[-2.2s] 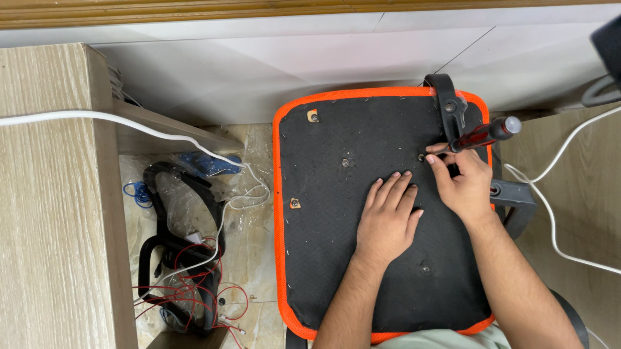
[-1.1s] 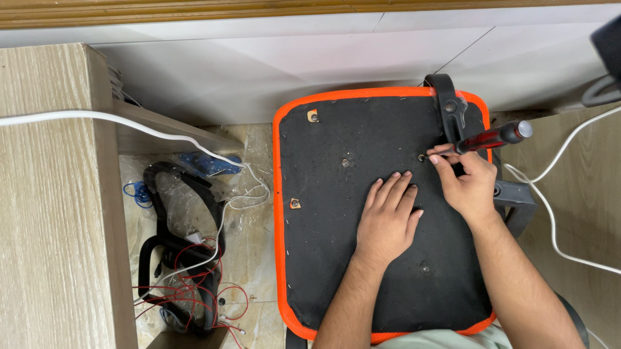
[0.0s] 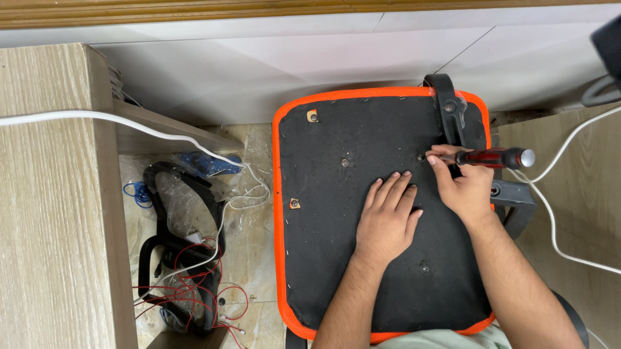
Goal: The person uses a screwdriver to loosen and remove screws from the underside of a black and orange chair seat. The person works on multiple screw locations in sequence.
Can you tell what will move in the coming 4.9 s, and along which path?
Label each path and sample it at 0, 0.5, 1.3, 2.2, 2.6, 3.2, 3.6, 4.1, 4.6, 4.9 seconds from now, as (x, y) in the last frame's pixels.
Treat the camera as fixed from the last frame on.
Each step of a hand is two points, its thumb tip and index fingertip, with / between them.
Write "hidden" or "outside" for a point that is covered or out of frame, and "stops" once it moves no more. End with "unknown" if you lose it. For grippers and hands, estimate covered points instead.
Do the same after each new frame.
red and black screwdriver: (479, 158) (480, 149) (476, 144) (469, 155) (473, 153) (463, 153) (471, 144) (472, 144) (480, 150) (482, 142)
left hand: (421, 210)/(413, 188) (421, 210)/(413, 188) (422, 211)/(413, 188) (422, 212)/(413, 189) (422, 212)/(414, 189) (423, 207)/(415, 187) (434, 198)/(422, 165) (431, 199)/(432, 160) (434, 198)/(425, 156) (430, 168)/(427, 153)
right hand: (432, 156)/(434, 149) (431, 156)/(437, 156) (431, 158)/(439, 166) (429, 159)/(430, 157) (430, 159)/(431, 158) (429, 158)/(429, 154) (434, 158)/(433, 156) (437, 157)/(432, 153) (434, 156)/(439, 159) (441, 158)/(439, 148)

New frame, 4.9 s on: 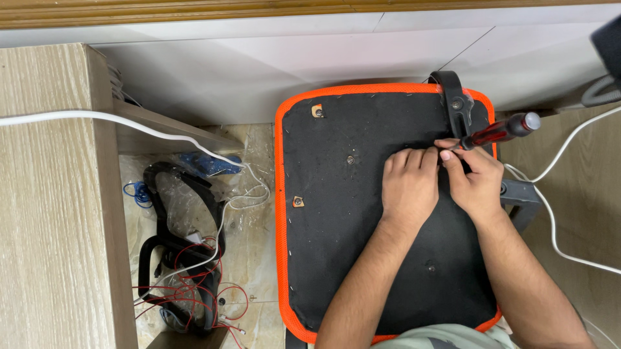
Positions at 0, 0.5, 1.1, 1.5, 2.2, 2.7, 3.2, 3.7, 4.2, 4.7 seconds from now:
red and black screwdriver: (486, 136) (482, 143) (479, 151) (480, 149) (486, 148) (487, 153) (489, 150) (491, 153) (488, 152) (487, 160)
right hand: (445, 152)/(443, 143) (456, 152)/(449, 141) (453, 151)/(457, 136) (454, 152)/(462, 140) (460, 153)/(469, 139) (456, 153)/(466, 140) (461, 153)/(471, 141) (463, 153)/(476, 146) (458, 154)/(468, 141) (458, 160)/(474, 144)

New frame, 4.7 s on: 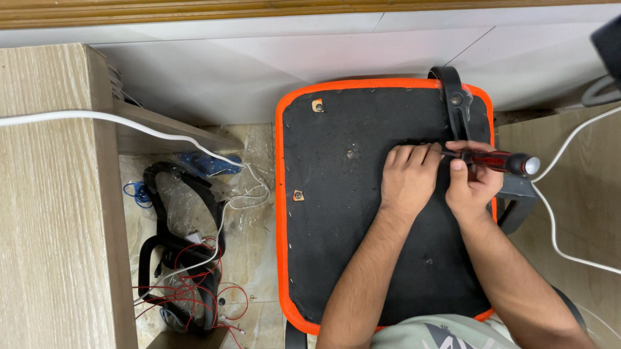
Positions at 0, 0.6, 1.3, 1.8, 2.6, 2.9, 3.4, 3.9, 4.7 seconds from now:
red and black screwdriver: (485, 159) (491, 155) (486, 151) (492, 155) (489, 149) (490, 146) (495, 142) (490, 149) (488, 126)
right hand: (456, 160)/(472, 143) (460, 155)/(473, 146) (460, 155)/(472, 141) (458, 153)/(474, 146) (462, 151)/(471, 138) (463, 153)/(472, 138) (465, 149)/(473, 131) (466, 155)/(470, 130) (460, 135)/(462, 127)

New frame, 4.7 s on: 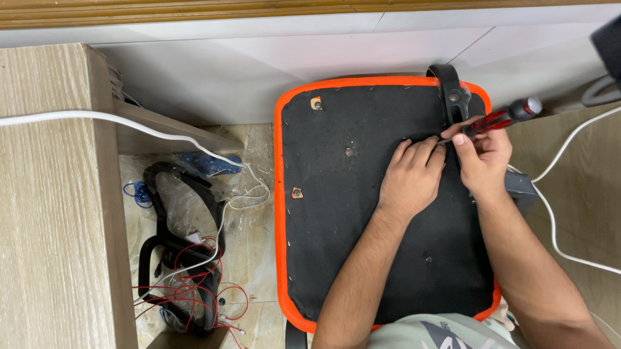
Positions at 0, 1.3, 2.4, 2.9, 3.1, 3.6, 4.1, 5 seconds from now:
red and black screwdriver: (488, 123) (500, 139) (512, 137) (512, 139) (511, 139) (511, 139) (509, 149) (502, 144)
black and orange chair seat: (385, 204) (387, 203) (387, 190) (387, 191) (386, 192) (389, 194) (395, 195) (396, 195)
left hand: (442, 162)/(441, 147) (432, 169)/(437, 142) (438, 168)/(438, 151) (436, 169)/(436, 156) (434, 171)/(434, 157) (430, 171)/(434, 158) (441, 187)/(439, 151) (444, 193)/(437, 161)
right hand: (460, 132)/(462, 124) (463, 140)/(469, 121) (482, 133)/(481, 140) (480, 134)/(480, 141) (479, 135)/(480, 141) (478, 137)/(478, 136) (496, 154)/(481, 137) (473, 146)/(474, 134)

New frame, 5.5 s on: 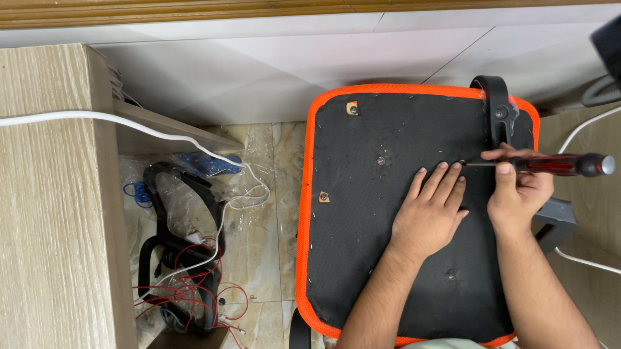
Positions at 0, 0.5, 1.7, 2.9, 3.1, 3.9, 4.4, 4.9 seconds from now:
red and black screwdriver: (537, 164) (539, 148) (532, 148) (518, 148) (525, 157) (515, 139) (505, 158) (522, 160)
right hand: (505, 159)/(507, 151) (521, 156)/(515, 141) (505, 156)/(509, 140) (469, 154)/(470, 152) (473, 157)/(469, 154) (467, 155)/(469, 154) (458, 158)/(462, 152) (466, 156)/(465, 153)

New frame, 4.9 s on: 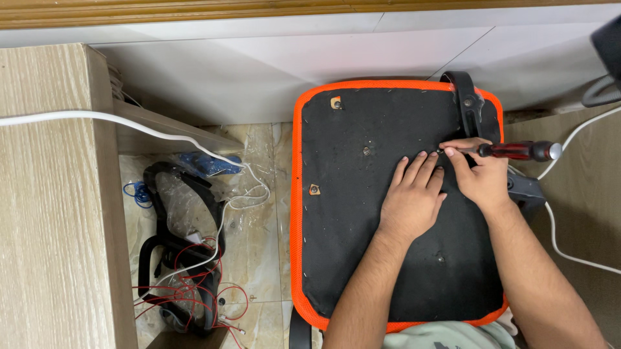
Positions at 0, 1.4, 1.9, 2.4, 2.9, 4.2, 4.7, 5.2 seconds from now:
red and black screwdriver: (500, 150) (498, 146) (499, 135) (499, 142) (505, 132) (514, 140) (503, 146) (509, 136)
right hand: (449, 148)/(447, 145) (447, 147)/(448, 145) (454, 150)/(454, 153) (457, 150)/(460, 148) (458, 148)/(460, 153) (463, 147)/(459, 153) (455, 148)/(454, 149) (459, 147)/(461, 150)

